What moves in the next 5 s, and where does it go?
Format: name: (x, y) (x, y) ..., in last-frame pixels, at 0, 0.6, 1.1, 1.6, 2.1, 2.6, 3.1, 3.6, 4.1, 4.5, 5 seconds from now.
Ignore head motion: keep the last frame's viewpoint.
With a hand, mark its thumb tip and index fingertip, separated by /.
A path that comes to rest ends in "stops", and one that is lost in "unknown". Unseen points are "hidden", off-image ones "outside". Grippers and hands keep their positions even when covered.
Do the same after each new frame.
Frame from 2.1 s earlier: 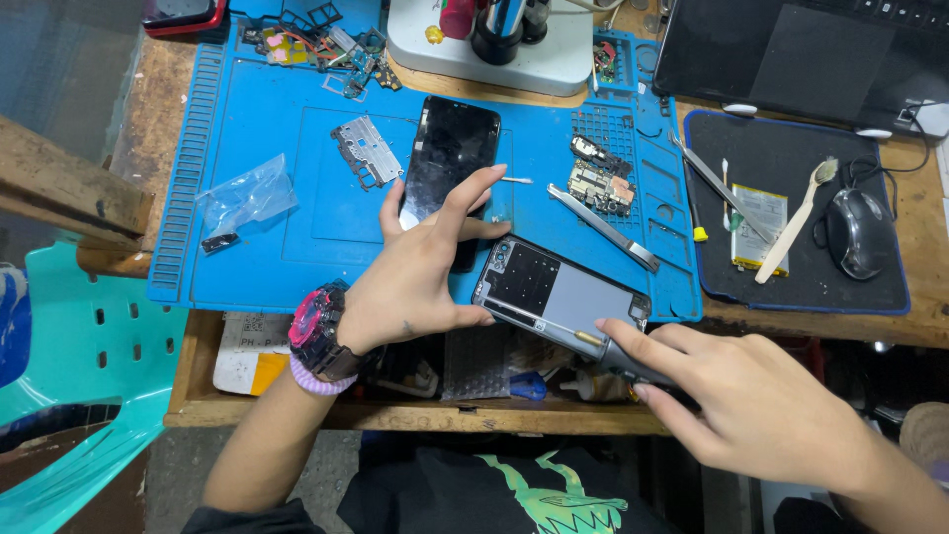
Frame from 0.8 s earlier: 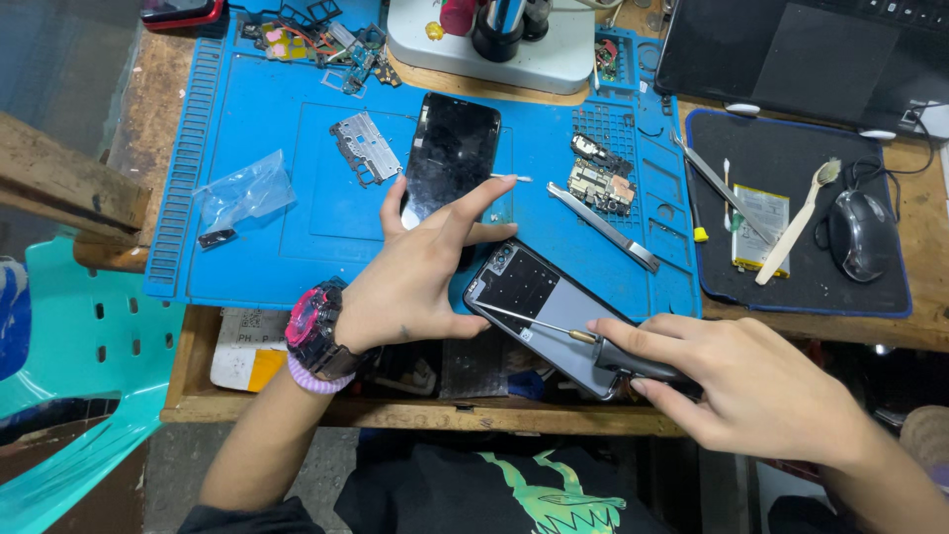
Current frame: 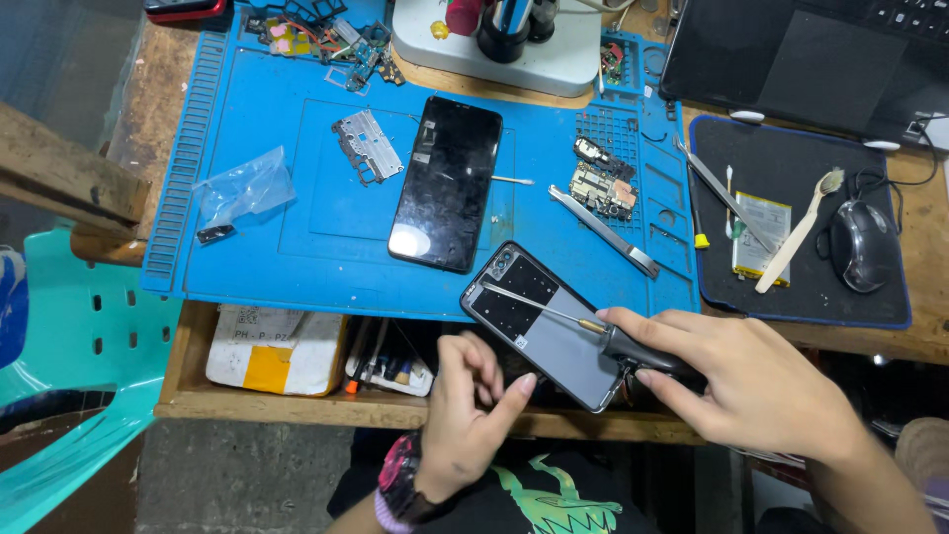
black and gray phone frame: (546, 326) (543, 331) (522, 316) stops
black-handled rotary glue remover tool: (627, 346) (658, 335) (644, 329) (635, 321) (638, 320) (638, 319) (637, 319) (635, 320) (633, 324) (634, 327) (628, 331)
left hand: (536, 380)/(491, 361) (534, 385)/(547, 357) (494, 382)/(446, 309) (538, 407)/(470, 316) (519, 398)/(466, 329) (515, 398)/(467, 331) stops
right hand: (645, 382)/(601, 306) (668, 374)/(650, 297) (645, 364)/(633, 290) (642, 358)/(622, 279) (638, 353)/(625, 275) (642, 350)/(625, 274) (638, 351)/(623, 276) (643, 354)/(625, 282) (639, 359)/(614, 285) (639, 364)/(616, 287) (635, 368)/(611, 290)

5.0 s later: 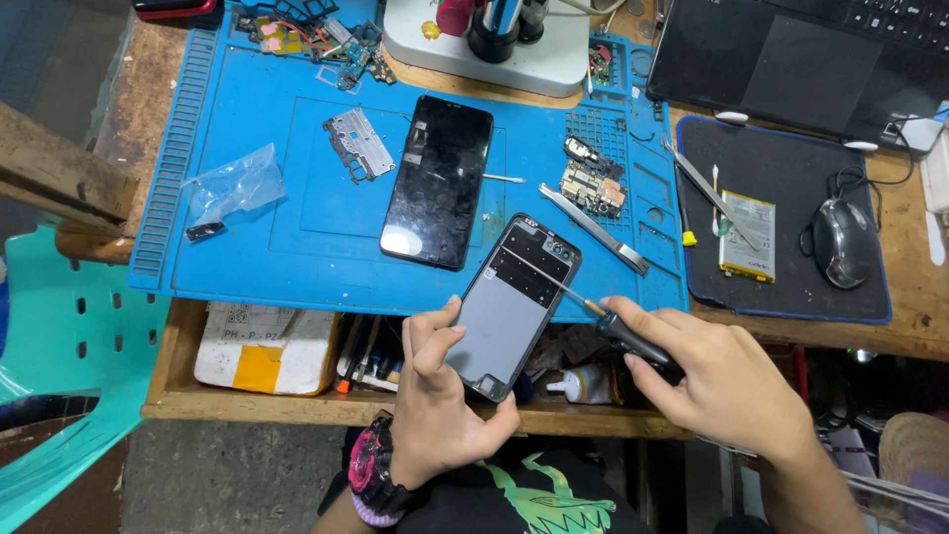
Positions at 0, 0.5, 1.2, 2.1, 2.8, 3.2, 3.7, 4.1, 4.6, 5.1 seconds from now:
right hand: (626, 366)/(603, 288) (629, 362)/(608, 286) (634, 354)/(618, 274) (635, 359)/(618, 285) (630, 363)/(610, 287) (628, 356)/(613, 285) (633, 351)/(618, 282) (628, 363)/(603, 289) stops

